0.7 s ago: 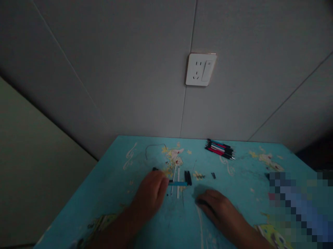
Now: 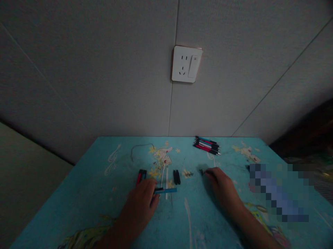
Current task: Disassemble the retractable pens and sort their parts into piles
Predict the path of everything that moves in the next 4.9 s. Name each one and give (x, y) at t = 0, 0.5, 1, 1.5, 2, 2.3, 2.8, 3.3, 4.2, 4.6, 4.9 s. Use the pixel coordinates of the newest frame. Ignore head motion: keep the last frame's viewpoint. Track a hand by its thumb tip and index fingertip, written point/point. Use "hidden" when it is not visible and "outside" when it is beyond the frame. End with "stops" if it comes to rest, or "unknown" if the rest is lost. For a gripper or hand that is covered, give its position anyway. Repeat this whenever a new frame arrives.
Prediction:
blue pen barrel: (165, 191) (169, 187) (169, 183) (169, 182) (169, 184) (169, 185) (173, 190) (172, 190) (176, 203) (177, 213) (177, 215)
black pen grip: (208, 174) (217, 168) (218, 168) (188, 180) (179, 178) (176, 180) (179, 180) (178, 180) (179, 183) stops
white ink refill: (162, 176) (162, 176) (162, 176) (162, 176) (162, 176) (162, 176) (162, 176) (162, 176) (184, 175) (174, 184) (173, 185)
left hand: (155, 194)/(158, 188) (160, 190)/(160, 189) (158, 186)/(158, 187) (155, 187)/(158, 187) (154, 189)/(157, 189) (155, 190)/(158, 190) (158, 194)/(161, 195) (157, 195)/(161, 196) (160, 197)/(166, 198) (164, 203)/(173, 201) (164, 205)/(170, 207)
right hand: (208, 175)/(205, 174) (212, 167)/(210, 169) (219, 166)/(218, 162) (194, 185)/(192, 182) (187, 187)/(180, 181) (188, 189)/(180, 183) (189, 186)/(182, 180) (190, 187)/(181, 181) (193, 186)/(190, 179) (183, 199)/(179, 196) (180, 199)/(176, 196)

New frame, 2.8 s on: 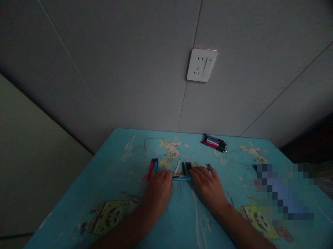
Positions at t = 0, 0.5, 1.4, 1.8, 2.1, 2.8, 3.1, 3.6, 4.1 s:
blue pen barrel: (181, 178) (181, 179) (185, 189) (185, 198) (185, 200) (184, 202) (185, 202) (183, 190) (183, 190)
white ink refill: (176, 169) (176, 169) (194, 164) (184, 172) (182, 173) (179, 171) (177, 170) (176, 173) (176, 173)
left hand: (168, 181)/(170, 182) (167, 181)/(170, 183) (170, 182)/(175, 184) (174, 188)/(181, 187) (174, 191)/(179, 192) (174, 188)/(177, 194) (172, 188)/(176, 192) (168, 187)/(172, 189) (179, 194)/(184, 190)
right hand: (197, 176)/(190, 171) (197, 177)/(189, 172) (200, 176)/(198, 171) (191, 186)/(187, 184) (188, 187)/(184, 184) (185, 187)/(177, 180) (186, 189)/(176, 180) (195, 193)/(187, 184) (185, 193)/(180, 188)

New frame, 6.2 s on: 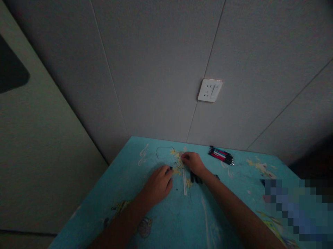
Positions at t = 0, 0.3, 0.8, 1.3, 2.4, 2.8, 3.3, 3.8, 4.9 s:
red pen barrel: (218, 157) (218, 157) (218, 157) (219, 157) (220, 156) (193, 183) (194, 188) (194, 193) (189, 191)
black pen grip: hidden hidden hidden (227, 162) (228, 161) (198, 186) (201, 191) (203, 195) (195, 194)
silver pen tip: hidden hidden hidden hidden (234, 163) (205, 186) (209, 191) (210, 195) (204, 193)
left hand: (170, 178)/(175, 173) (159, 171)/(162, 169) (168, 175)/(167, 170) (167, 175)/(167, 167) (174, 179)/(176, 170) (177, 188)/(185, 183) (183, 191)/(186, 188) (183, 189)/(186, 196) (180, 190)/(174, 199)
right hand: (183, 159)/(182, 159) (183, 159)/(181, 157) (184, 159)/(180, 154) (229, 166)/(227, 162) (233, 164)/(229, 163) (205, 188)/(201, 189) (210, 191)/(210, 200) (209, 198)/(209, 199) (206, 195)/(200, 195)

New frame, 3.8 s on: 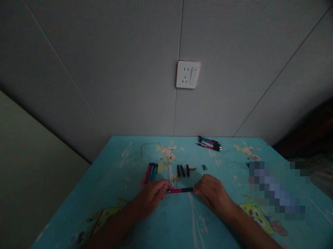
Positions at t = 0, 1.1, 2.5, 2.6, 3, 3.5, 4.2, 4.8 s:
red pen barrel: (175, 191) (170, 190) (173, 187) (170, 186) (172, 189) (172, 188) (174, 192) (176, 199)
black pen grip: (188, 190) (181, 189) (181, 184) (178, 181) (181, 186) (181, 185) (184, 191) (187, 199)
silver pen tip: (195, 189) (188, 189) (191, 182) (192, 180) (199, 166) (195, 169) stops
left hand: (167, 186)/(172, 192) (165, 188)/(159, 198) (164, 188)/(164, 194) (164, 186)/(164, 193) (166, 190)/(161, 197) (166, 189)/(162, 196) (172, 194)/(170, 194) (173, 197)/(174, 208)
right hand: (195, 192)/(194, 193) (191, 189)/(186, 190) (191, 186)/(186, 183) (194, 183)/(190, 177) (202, 169)/(198, 166) (198, 170)/(195, 162) (183, 196)/(180, 192) (186, 202)/(186, 198)

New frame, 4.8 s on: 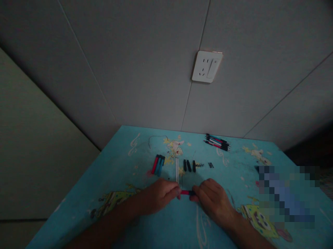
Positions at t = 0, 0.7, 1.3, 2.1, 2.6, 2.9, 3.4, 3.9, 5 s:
red pen barrel: (184, 192) (184, 192) (183, 191) (183, 189) (182, 185) (179, 181) (173, 173) (171, 171) (165, 165)
black pen grip: (193, 193) (191, 192) (189, 190) (188, 189) (199, 182) (208, 171) (202, 175) (198, 170) (190, 166)
white ink refill: hidden hidden hidden hidden (190, 183) (190, 179) (184, 168) (182, 165) (173, 160)
left hand: (180, 190)/(179, 200) (182, 191)/(179, 199) (181, 193)/(176, 195) (180, 193)/(177, 193) (176, 190)/(188, 181) (171, 185)/(184, 177) (168, 178)/(178, 168) (168, 177)/(176, 167) (162, 169)/(167, 164)
right hand: (192, 196)/(192, 192) (193, 194)/(190, 190) (190, 193)/(188, 191) (188, 193)/(185, 188) (198, 185)/(193, 182) (206, 172)/(204, 171) (203, 177)/(202, 177) (200, 174)/(195, 165) (192, 183)/(189, 180)

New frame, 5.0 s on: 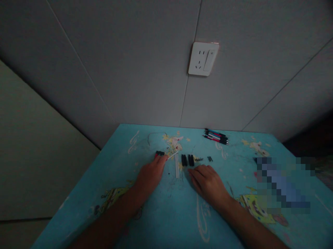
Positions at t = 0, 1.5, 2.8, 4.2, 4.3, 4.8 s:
red pen barrel: (164, 160) (164, 162) (177, 178) (180, 175) (180, 175) (176, 177)
white ink refill: (173, 155) (171, 157) (187, 173) (190, 173) stops
left hand: (162, 164)/(167, 159) (161, 168)/(165, 160) (178, 181)/(182, 175) (175, 182)/(186, 172) (176, 181)/(185, 172) (176, 180)/(178, 179)
right hand: (192, 176)/(189, 173) (187, 182)/(187, 182) (202, 167)/(200, 167) (199, 175)/(194, 170) (201, 173)/(196, 169) (206, 171)/(200, 166)

